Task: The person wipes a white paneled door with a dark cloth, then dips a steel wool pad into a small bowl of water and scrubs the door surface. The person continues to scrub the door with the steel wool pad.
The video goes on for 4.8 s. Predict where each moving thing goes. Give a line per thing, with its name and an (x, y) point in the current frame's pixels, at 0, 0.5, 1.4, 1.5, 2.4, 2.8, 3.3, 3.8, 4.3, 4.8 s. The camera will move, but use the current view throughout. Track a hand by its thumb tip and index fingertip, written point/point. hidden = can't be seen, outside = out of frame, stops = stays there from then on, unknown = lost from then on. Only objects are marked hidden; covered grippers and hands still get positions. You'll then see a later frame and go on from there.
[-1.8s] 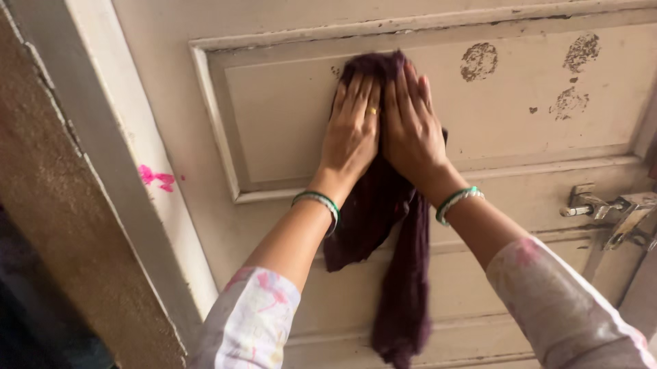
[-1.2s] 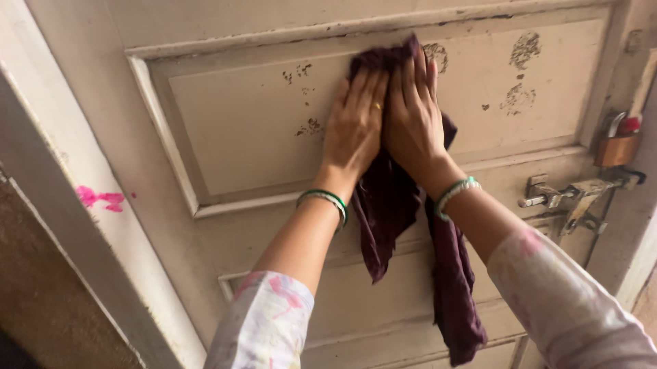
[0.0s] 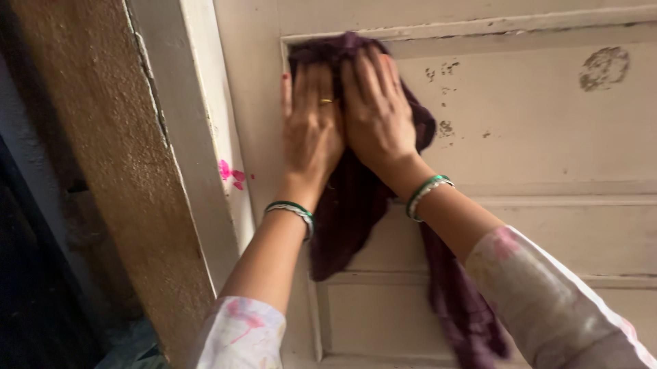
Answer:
dark maroon cloth: (370, 184) (336, 239) (575, 288) (581, 285) (469, 299) (424, 296) (473, 300) (317, 288) (407, 313) (303, 318)
left hand: (329, 98)/(323, 64) (313, 180)/(302, 155) (575, 230)/(581, 198) (585, 231)/(594, 202) (469, 243)/(477, 219) (401, 249)/(401, 220) (469, 247)/(479, 221) (298, 247)/(284, 228) (389, 269)/(397, 252) (282, 284)/(276, 259)
right hand: (349, 98)/(352, 58) (319, 174)/(313, 143) (587, 212)/(597, 193) (596, 215)/(615, 192) (481, 228)/(490, 205) (411, 232)/(409, 204) (475, 235)/(506, 207) (297, 242)/(288, 209) (422, 267)/(414, 250) (295, 283)/(281, 257)

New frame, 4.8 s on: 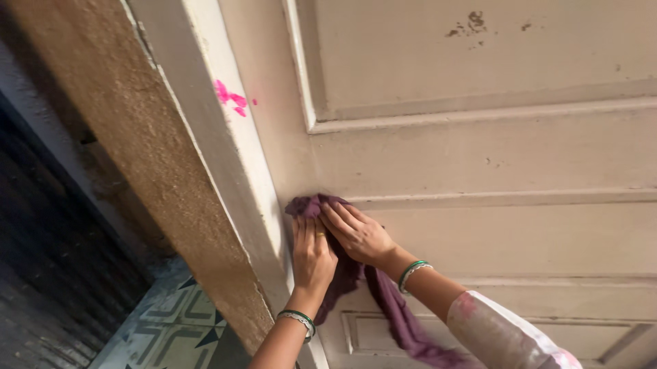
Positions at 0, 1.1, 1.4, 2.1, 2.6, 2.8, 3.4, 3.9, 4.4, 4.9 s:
dark maroon cloth: (349, 266) (461, 273) (498, 263) outside (593, 159) (498, 149) (632, 103) outside outside outside
left hand: (324, 237)/(317, 214) (442, 242)/(451, 221) (515, 218)/(508, 187) outside (603, 45)/outside (503, 39)/outside (437, 46)/outside (427, 53)/outside (409, 40)/outside (408, 81)/(377, 25)
right hand: (337, 235)/(323, 212) (476, 247)/(464, 223) (522, 243)/(528, 203) outside (608, 74)/outside (467, 97)/outside outside outside outside outside

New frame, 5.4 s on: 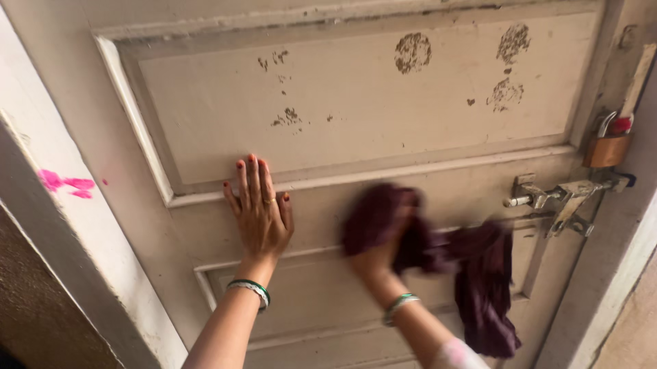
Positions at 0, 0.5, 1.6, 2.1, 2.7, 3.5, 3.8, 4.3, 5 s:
dark maroon cloth: (426, 246) (456, 291) (452, 242) (451, 260) (386, 295) (324, 300) (359, 288) (313, 268) (317, 265)
left hand: (282, 193)/(259, 161) (281, 198)/(258, 167) (277, 192)/(255, 161) (288, 202)/(268, 171) (233, 210)/(222, 178) (219, 232)/(195, 203) (223, 235)/(200, 207) (209, 248)/(192, 219) (204, 250)/(185, 222)
right hand: (330, 233)/(357, 201) (430, 268)/(430, 245) (398, 219)/(423, 181) (437, 229)/(440, 212) (361, 253)/(345, 242) (315, 266)/(288, 257) (358, 253)/(329, 239) (319, 224)/(290, 212) (294, 219)/(272, 209)

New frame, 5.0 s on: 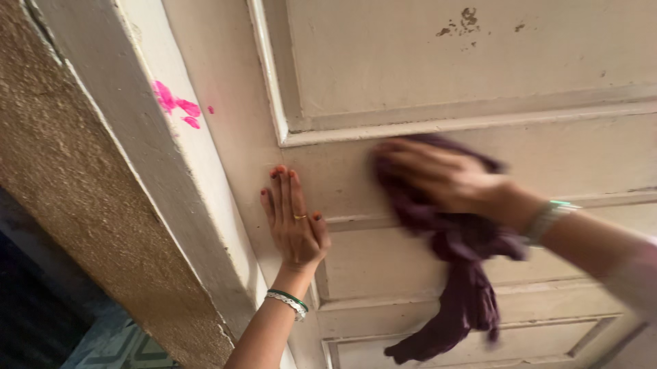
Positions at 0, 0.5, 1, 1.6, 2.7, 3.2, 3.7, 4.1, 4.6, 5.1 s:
dark maroon cloth: (457, 236) (528, 226) (345, 249) (455, 275) (646, 261) (598, 267) (650, 233) (463, 240) (353, 259) (366, 302)
left hand: (312, 207)/(289, 172) (318, 208)/(290, 171) (317, 267)/(263, 222) (444, 270)/(428, 228) (647, 253)/(641, 228) (584, 262)/(580, 244) (634, 250)/(634, 220) (444, 246)/(437, 217) (340, 262)/(327, 238) (353, 293)/(341, 275)
right hand: (420, 178)/(395, 164) (514, 169)/(492, 155) (305, 208)/(286, 174) (461, 239)/(440, 217) (643, 228)/outside (581, 239)/(595, 223) (616, 238)/(628, 221) (449, 236)/(451, 220) (343, 253)/(335, 233) (357, 290)/(352, 280)

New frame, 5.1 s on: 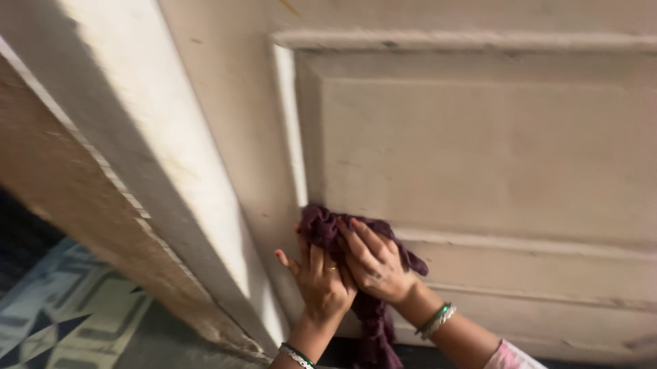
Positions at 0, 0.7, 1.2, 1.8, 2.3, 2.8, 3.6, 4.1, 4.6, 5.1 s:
dark maroon cloth: (361, 266) (438, 269) (575, 324) (552, 300) (520, 299) (409, 250) (362, 279) (372, 263) (385, 287) (589, 321)
left hand: (347, 252)/(335, 228) (420, 245)/(412, 230) (550, 269)/(546, 250) (552, 274)/(545, 253) (515, 274)/(504, 269) (384, 244)/(378, 232) (334, 240)/(331, 237) (338, 231)/(335, 230) (383, 245)/(371, 221) (589, 283)/(586, 265)
right hand: (352, 250)/(348, 237) (432, 258)/(435, 228) (564, 265)/(585, 247) (580, 269)/(604, 243) (536, 250)/(534, 229) (399, 252)/(403, 238) (343, 241)/(344, 221) (348, 237)/(347, 217) (386, 252)/(384, 222) (620, 275)/(634, 255)

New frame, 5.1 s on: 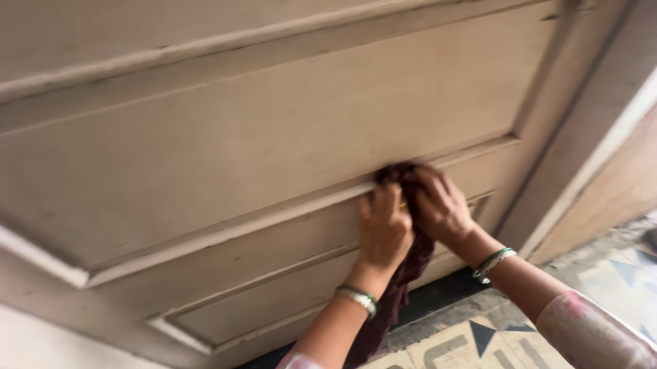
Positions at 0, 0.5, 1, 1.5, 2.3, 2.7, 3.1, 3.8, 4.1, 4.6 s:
dark maroon cloth: (409, 241) (472, 210) (500, 242) (532, 192) (547, 189) (575, 205) (625, 168) (595, 165) (606, 154) outside
left hand: (404, 212)/(399, 199) (438, 202)/(434, 186) (497, 178)/(500, 166) (514, 173)/(541, 128) (599, 26)/outside (630, 22)/outside outside (552, 29)/outside (523, 93)/(566, 25) (474, 131)/(481, 83)
right hand: (413, 198)/(411, 180) (442, 201)/(445, 179) (506, 186)/(517, 152) (596, 114)/(620, 89) (542, 152)/(556, 126) (573, 144)/(581, 119) (576, 84)/(573, 52) (559, 100)/(552, 67) (594, 69)/(619, 23) outside

